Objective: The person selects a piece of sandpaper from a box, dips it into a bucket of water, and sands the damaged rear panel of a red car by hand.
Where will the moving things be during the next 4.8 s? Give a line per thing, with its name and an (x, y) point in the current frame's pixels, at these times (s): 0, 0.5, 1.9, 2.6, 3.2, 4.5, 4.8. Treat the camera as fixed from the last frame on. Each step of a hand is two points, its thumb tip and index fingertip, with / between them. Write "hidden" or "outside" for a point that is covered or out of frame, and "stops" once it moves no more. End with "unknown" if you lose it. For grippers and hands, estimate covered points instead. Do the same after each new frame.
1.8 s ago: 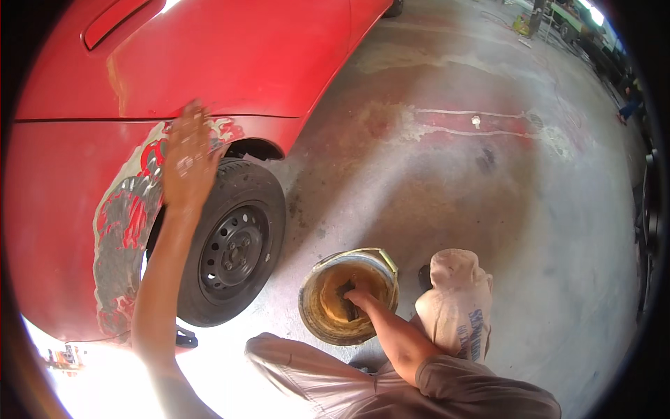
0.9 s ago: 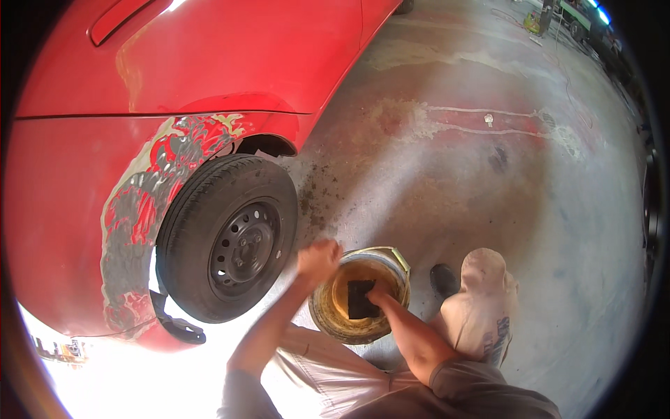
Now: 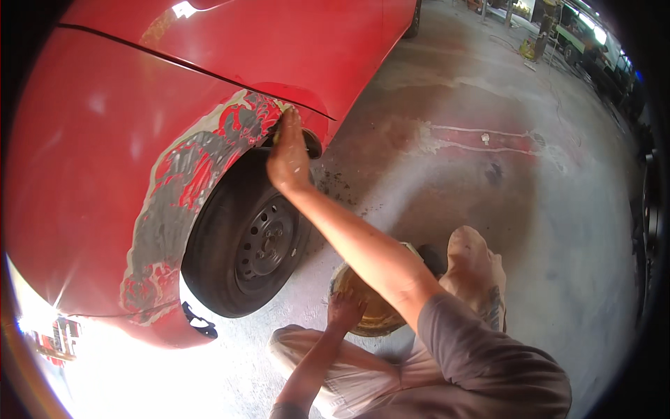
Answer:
sandpaper sheet with yellow backing: (282, 131) (299, 145) (306, 136) (307, 137) (312, 135) (295, 130) (286, 133)
right hand: (286, 142)/(291, 106) (300, 149)/(311, 120) (299, 145)/(303, 110) (301, 146)/(304, 114) (305, 149)/(304, 116) (297, 141)/(288, 108) (290, 145)/(280, 114)

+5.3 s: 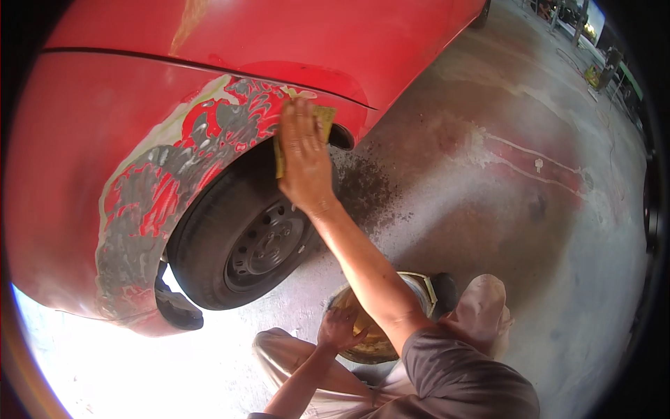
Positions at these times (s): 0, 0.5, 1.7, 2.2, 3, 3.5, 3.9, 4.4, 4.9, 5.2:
sandpaper sheet with yellow backing: (301, 134) (315, 133) (258, 141) (290, 136) (186, 152) (157, 144) (101, 168) (89, 134) (44, 207) (65, 233)
right hand: (289, 156)/(292, 107) (309, 154)/(329, 119) (288, 148)/(311, 110) (297, 145)/(314, 107) (205, 161)/(202, 100) (197, 141)/(180, 88) (125, 160)/(89, 111) (137, 156)/(91, 90) (75, 213)/(28, 166) (79, 229)/(38, 188)

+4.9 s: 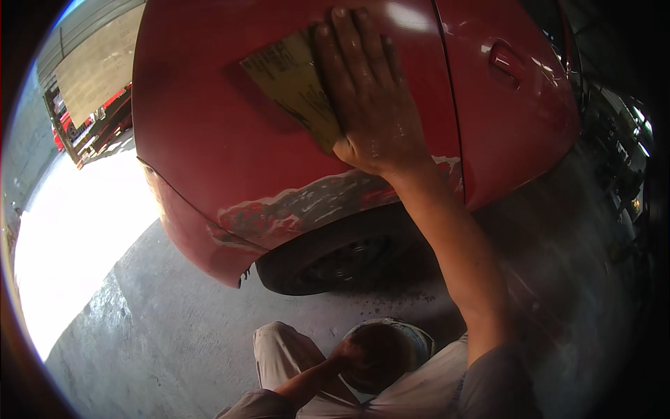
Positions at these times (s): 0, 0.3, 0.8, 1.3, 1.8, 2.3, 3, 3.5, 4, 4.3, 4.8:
sandpaper sheet with yellow backing: (295, 84) (287, 124) (207, 93) (254, 103) (314, 109) (291, 115) (401, 97) (400, 68) (374, 12) (392, 59) (186, 54)
left hand: (367, 364)/(361, 352) (367, 360)/(363, 349) (358, 339)/(353, 324) (349, 336)/(344, 333) (340, 328)/(335, 324) (330, 322)/(321, 319) (337, 325)/(322, 317) stops
right hand: (319, 126)/(337, 47) (302, 138)/(317, 69) (252, 135)/(255, 56) (274, 131)/(301, 60) (307, 134)/(346, 68) (304, 140)/(325, 70) (375, 112)/(410, 56) (396, 99)/(415, 45) (385, 71)/(409, 8) (392, 87)/(416, 26) (240, 66)/outside

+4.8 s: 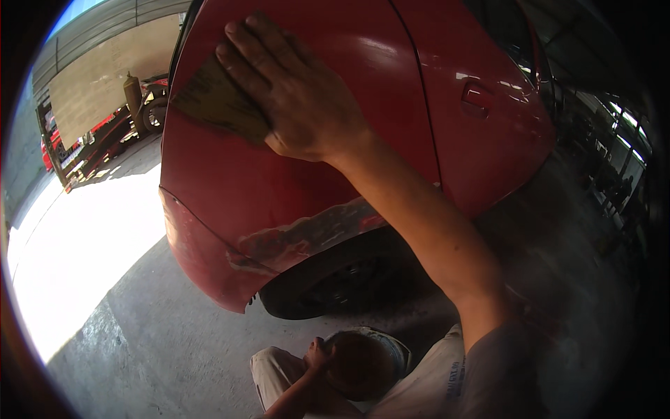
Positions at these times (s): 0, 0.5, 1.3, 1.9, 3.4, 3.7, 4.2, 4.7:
sandpaper sheet with yellow backing: (222, 100) (166, 134) (220, 186) (166, 212) (195, 230) (289, 182) hidden hidden
right hand: (265, 115)/(251, 46) (201, 148)/(167, 87) (233, 197)/(220, 138) (199, 220)/(175, 174) (209, 236)/(189, 192) (270, 197)/(275, 144) (347, 184)/(357, 158) (321, 205)/(325, 178)

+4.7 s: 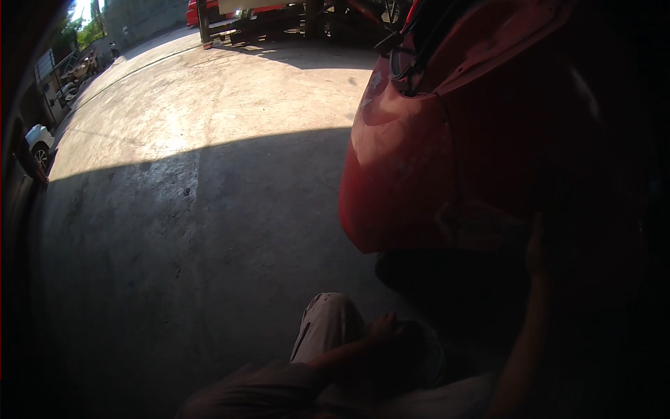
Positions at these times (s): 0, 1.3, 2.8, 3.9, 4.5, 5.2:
sandpaper sheet with yellow backing: hidden (421, 154) (517, 197) (520, 258) (393, 342) (414, 347)
left hand: (405, 326)/(393, 312) (404, 324)/(392, 312) (403, 324)/(391, 312) (407, 326)/(403, 308) (374, 352)/(378, 347) (415, 338)/(399, 337)
right hand: (523, 211)/(534, 190) (440, 192)/(458, 152) (501, 204)/(541, 179) (506, 276)/(539, 245) (387, 349)/(389, 354) (419, 346)/(424, 352)

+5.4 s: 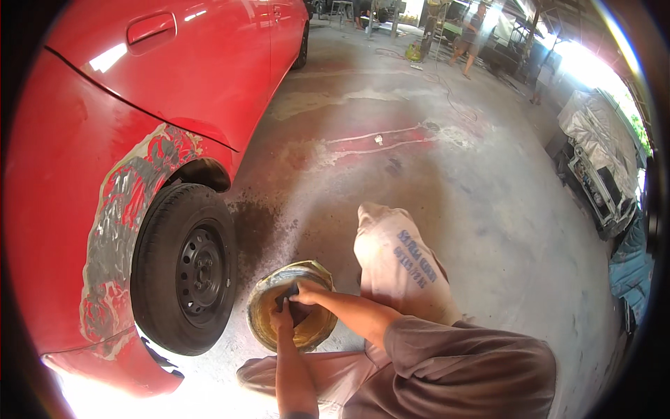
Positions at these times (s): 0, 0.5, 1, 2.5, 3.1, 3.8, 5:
sandpaper sheet with yellow backing: (294, 304) (285, 323) (98, 337) hidden hidden hidden hidden
left hand: (285, 294)/(282, 300) (273, 313)/(278, 313) (116, 319)/(84, 320) unknown
right hand: (289, 292)/(299, 285) (277, 280)/(272, 275) (278, 286)/(274, 272) (282, 289)/(273, 270) stops

